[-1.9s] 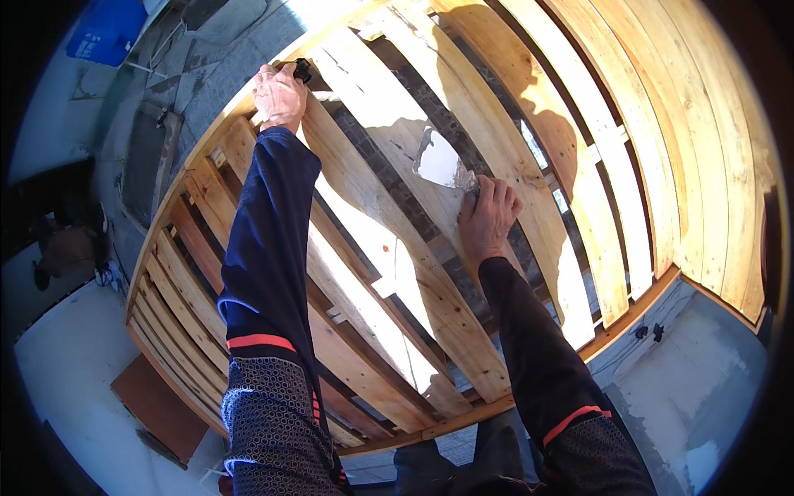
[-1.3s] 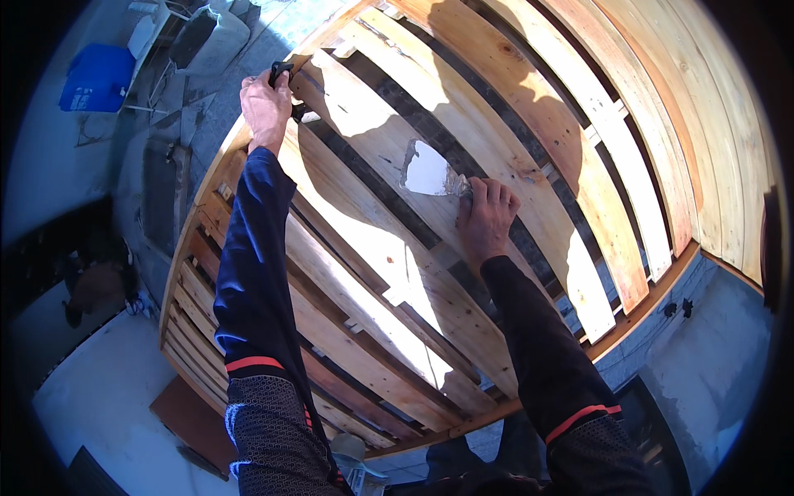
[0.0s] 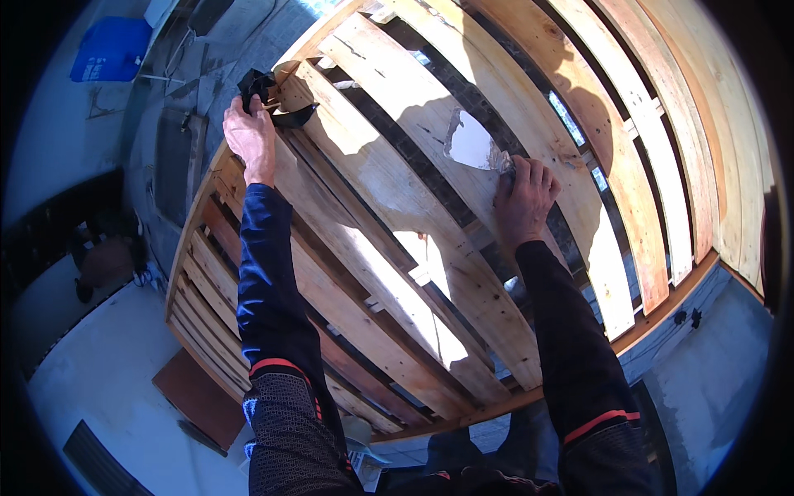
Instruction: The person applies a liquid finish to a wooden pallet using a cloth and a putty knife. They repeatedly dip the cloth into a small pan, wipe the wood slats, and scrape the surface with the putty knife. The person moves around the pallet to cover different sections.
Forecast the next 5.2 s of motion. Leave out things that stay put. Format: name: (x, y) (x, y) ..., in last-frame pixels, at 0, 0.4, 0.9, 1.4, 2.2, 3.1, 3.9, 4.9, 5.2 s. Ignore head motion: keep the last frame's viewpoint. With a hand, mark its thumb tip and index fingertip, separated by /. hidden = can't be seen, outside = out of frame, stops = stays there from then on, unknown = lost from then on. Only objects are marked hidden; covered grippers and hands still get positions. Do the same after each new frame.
black cloth: (257, 87) (313, 63) (340, 37) (317, 27) (345, 47) (304, 32) (339, 54) (339, 58) (353, 85)
left hand: (261, 92)/(248, 93) (322, 77)/(308, 61) (347, 46)/(340, 42) (296, 26)/(299, 28) (360, 68)/(331, 37) (304, 31)/(284, 33) (346, 46)/(327, 37) (340, 58)/(340, 44) (356, 87)/(360, 70)

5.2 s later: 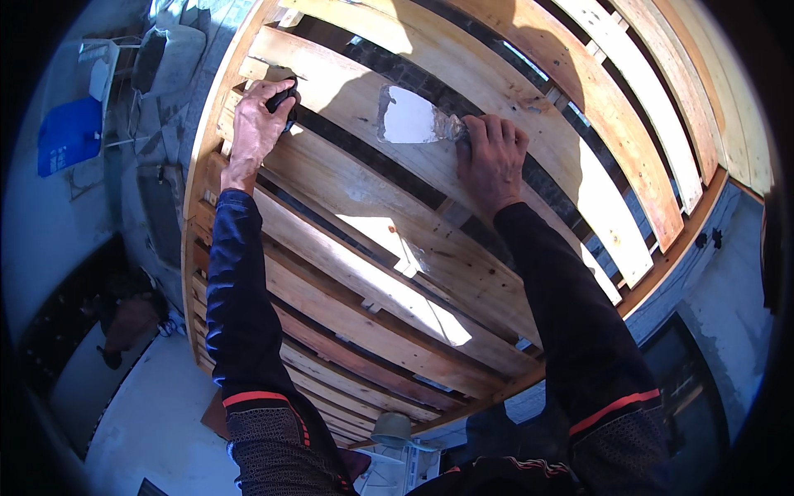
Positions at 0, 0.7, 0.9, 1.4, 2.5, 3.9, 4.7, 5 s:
black cloth: (284, 97) (282, 9) (288, 8) outside (268, 38) (260, 194) (383, 268) (522, 346)
metal putty knife: (421, 120) (429, 122) (426, 125) (420, 132) (425, 115) (439, 96) (486, 159) (636, 323)
left hand: (288, 97)/(286, 80) (289, 32)/(284, 13) (294, 27)/(293, 13) outside (268, 65)/(269, 45) (269, 210)/(260, 196) (397, 288)/(392, 271) (522, 366)/(525, 350)
right hand: (464, 143)/(467, 121) (466, 144)/(470, 122) (465, 147)/(469, 124) (463, 153)/(466, 127) (462, 142)/(467, 119) (460, 121)/(471, 103) (504, 189)/(517, 176) (632, 341)/(638, 334)

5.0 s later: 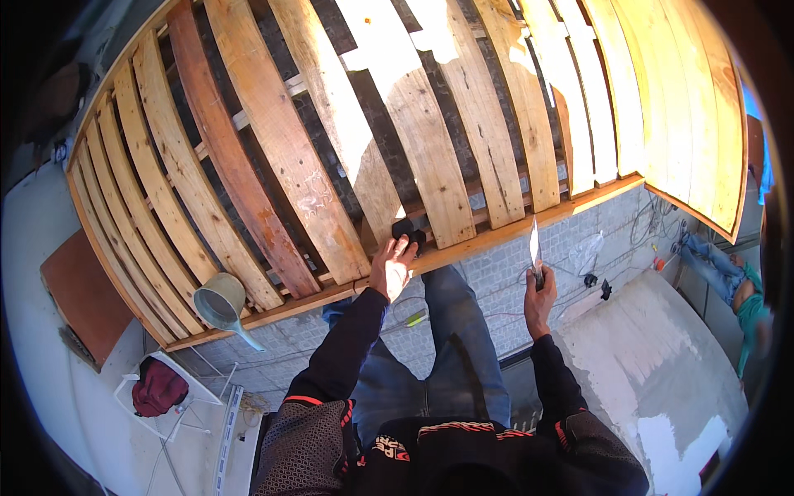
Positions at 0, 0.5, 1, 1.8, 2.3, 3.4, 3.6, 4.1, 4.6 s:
black cloth: (408, 233) (406, 239) (299, 174) (281, 384) (325, 429) (335, 447) (303, 444) (232, 423) (171, 395)
metal putty knife: (536, 252) (535, 291) (467, 294) (426, 352) (392, 297) (201, 371) (208, 371) (180, 329) (239, 362)
left hand: (401, 260)/(410, 238) (394, 260)/(401, 246) (313, 214)/(312, 196) (295, 404)/(284, 393) (335, 433)/(326, 427) (340, 450)/(336, 447) (307, 446)/(304, 443) (256, 423)/(256, 420) (174, 399)/(171, 393)
right hand: (530, 269)/(536, 267) (527, 311)/(529, 316) (465, 319)/(474, 323) (418, 375)/(439, 388) (408, 333)/(433, 317) (225, 389)/(237, 381) (230, 389)/(239, 383) (198, 351)/(205, 339) (237, 373)/(253, 373)

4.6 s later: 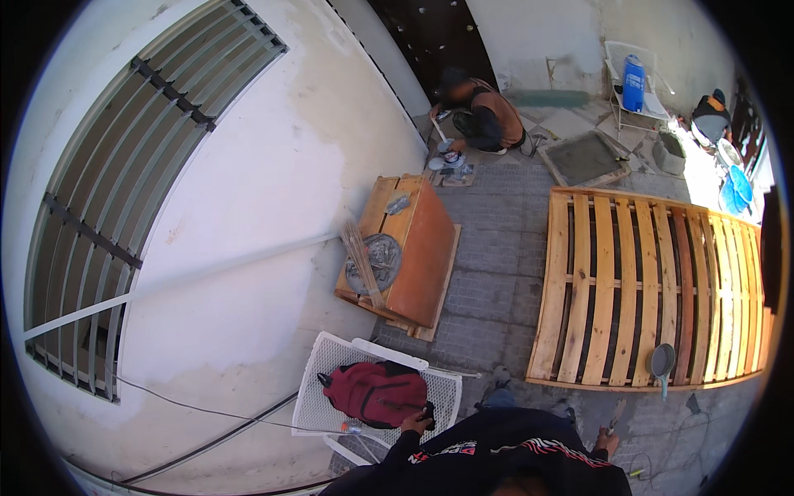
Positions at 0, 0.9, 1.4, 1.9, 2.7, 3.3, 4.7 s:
black cloth: (428, 415) (453, 349) (480, 366) (466, 488) (431, 350) (520, 327) (655, 367)
metal putty knife: (617, 415) (583, 476) (643, 415) (688, 346) (574, 490) (609, 450) (632, 413)
left hand: (432, 422)/(424, 415) (450, 355)/(449, 346) (480, 375)/(473, 365) (470, 489)/(463, 486) (434, 355)/(430, 348) (514, 335)/(517, 323) (646, 370)/(648, 371)
right hand: (601, 427)/(604, 435) (571, 470)/(555, 481) (599, 471)/(598, 484) (675, 351)/(673, 364) (561, 483)/(548, 491) (601, 443)/(588, 453) (632, 404)/(622, 409)

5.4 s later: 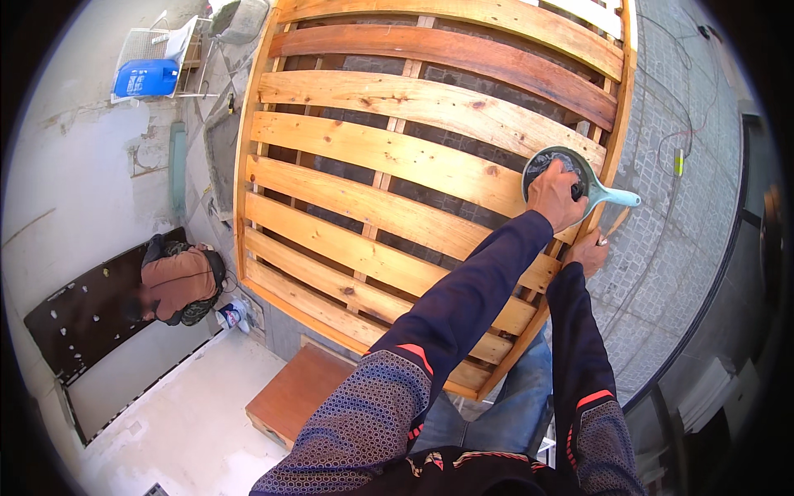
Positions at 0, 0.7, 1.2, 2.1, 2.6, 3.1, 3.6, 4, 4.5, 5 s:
black cloth: (566, 177) (434, 163) (243, 166) (255, 185) (259, 180) (269, 202) (268, 143) (263, 109) (250, 202) (252, 274)
metal putty knife: (615, 224) (625, 223) (653, 225) (665, 225) (569, 314) (379, 108) (386, 122) (385, 123) (393, 110) (407, 98)
left hand: (583, 201)/(572, 186) (440, 171)/(435, 145) (252, 168)/(238, 164) (258, 189)/(255, 181) (256, 180)/(256, 179) (266, 202)/(265, 195) (268, 146)/(263, 140) (261, 119)/(258, 111) (248, 210)/(247, 201) (254, 279)/(249, 279)
right hand: (598, 226)/(595, 238) (607, 228)/(605, 238) (632, 227)/(632, 240) (642, 228)/(644, 246) (560, 292)/(567, 304) (396, 119)/(397, 109) (404, 131)/(401, 117) (402, 130)/(401, 117) (407, 121)/(408, 110) (418, 111)/(420, 99)

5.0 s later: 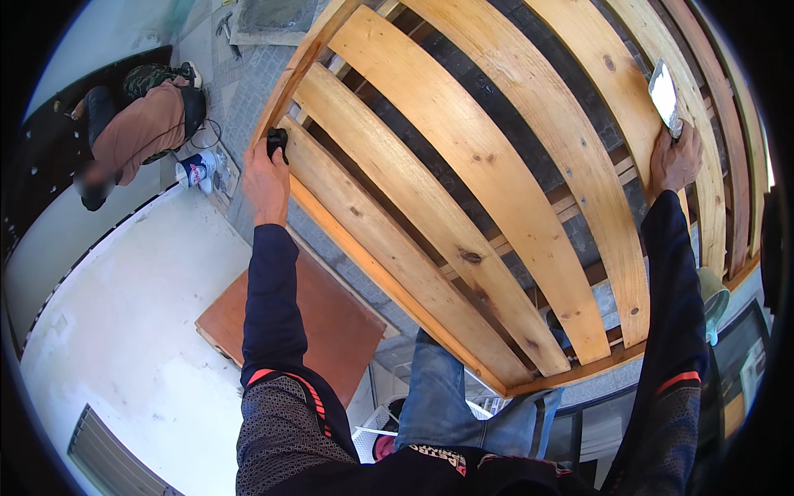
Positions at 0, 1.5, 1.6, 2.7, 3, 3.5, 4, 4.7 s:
black cloth: (277, 143) (374, 2) (380, 8) (402, 12) (367, 13) (381, 8) (378, 18) (350, 15)
metal putty knife: (666, 100) (661, 101) (660, 101) (674, 105) (671, 102) (657, 99) (650, 96) (656, 100)
left hand: (278, 151)/(268, 149) (378, 16)/(366, 13) (380, 20)/(369, 17) (396, 18)/(381, 20) (375, 16)/(351, 4) (372, 6)/outside (377, 22)/(370, 12) (361, 10)/(346, 3)

